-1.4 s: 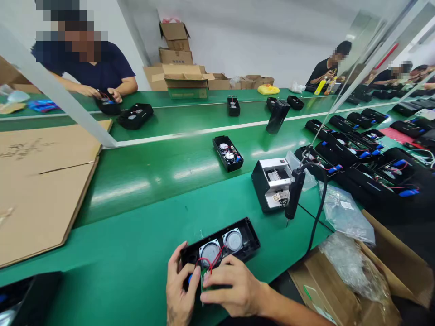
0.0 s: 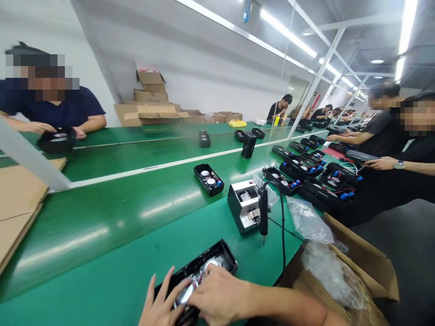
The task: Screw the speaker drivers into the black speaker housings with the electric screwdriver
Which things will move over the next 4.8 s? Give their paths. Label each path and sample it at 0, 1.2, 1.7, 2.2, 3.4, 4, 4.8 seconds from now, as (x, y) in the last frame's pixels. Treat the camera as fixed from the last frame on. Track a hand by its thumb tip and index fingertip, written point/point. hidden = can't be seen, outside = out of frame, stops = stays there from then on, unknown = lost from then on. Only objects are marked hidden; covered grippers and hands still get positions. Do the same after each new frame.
black speaker housing with two drivers: (197, 279) (199, 271) (199, 269) (206, 283) (213, 270) (209, 275) (212, 269)
black electric screwdriver: (264, 211) (264, 211) (264, 211) (264, 211) (272, 206) (277, 203) (284, 199)
left hand: (185, 307)/(193, 297) (196, 293)/(189, 287) outside (192, 315)/(189, 312) (211, 297)/(203, 298) (213, 303)/(205, 299) (206, 291)/(203, 294)
right hand: (198, 317)/(192, 304) (196, 294)/(186, 283) (196, 293)/(190, 285) (247, 231)/(246, 220) (257, 207)/(260, 203) unknown

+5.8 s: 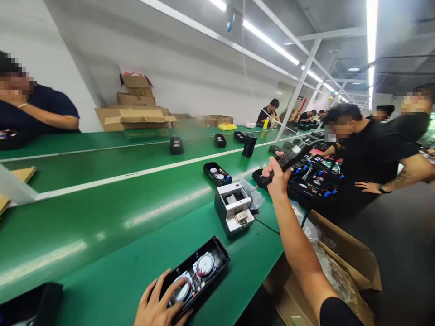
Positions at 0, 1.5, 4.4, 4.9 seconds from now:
black speaker housing with two drivers: hidden (196, 278) (183, 294) (183, 294)
black electric screwdriver: (284, 162) (213, 261) hidden hidden
right hand: (271, 154)/(275, 153) (185, 284)/(193, 264) unknown

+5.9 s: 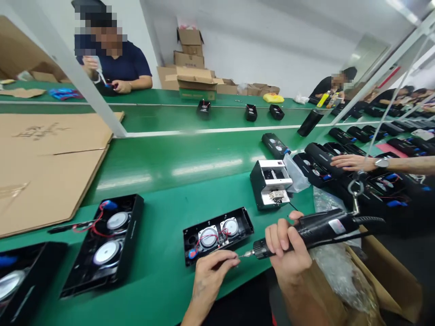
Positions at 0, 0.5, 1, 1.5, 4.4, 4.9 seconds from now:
black electric screwdriver: (313, 232) (317, 239) (316, 238) (318, 242) (281, 196) (281, 196)
right hand: (291, 227)/(294, 222) (300, 232)/(302, 227) (302, 231)/(301, 223) (299, 236)/(299, 229) (293, 187)/(287, 189) (289, 203)/(281, 202)

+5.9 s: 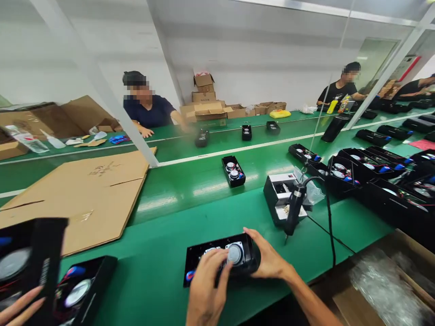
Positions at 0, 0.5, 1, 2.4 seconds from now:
black speaker housing with two drivers: (222, 259) (236, 257) (236, 257) (239, 260)
left hand: (224, 263)/(226, 254) (213, 262)/(214, 256) (216, 271)/(216, 269) (233, 284)/(235, 272)
right hand: (249, 273)/(243, 231) (267, 267)/(266, 245) (240, 265)/(238, 259) (243, 281)/(236, 281)

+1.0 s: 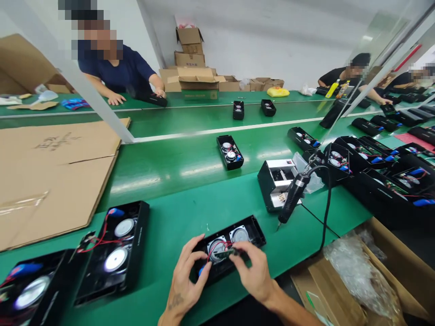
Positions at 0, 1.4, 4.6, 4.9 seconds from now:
black speaker housing with two drivers: (227, 246) (230, 248) hidden (235, 230)
black electric screwdriver: (293, 197) (293, 197) (312, 212) (277, 225)
left hand: (205, 261)/(205, 259) (222, 271)/(225, 260) unknown
right hand: (232, 256)/(229, 250) (234, 270)/(227, 269) (286, 218)/(284, 200) (246, 234)/(254, 219)

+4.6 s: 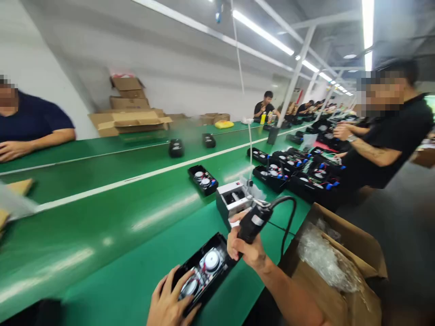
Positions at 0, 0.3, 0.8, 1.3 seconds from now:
black electric screwdriver: (250, 226) (221, 253) (209, 262) (206, 275)
right hand: (229, 242)/(231, 224) (192, 279)/(203, 257) (181, 288)/(192, 268) (177, 303)/(188, 286)

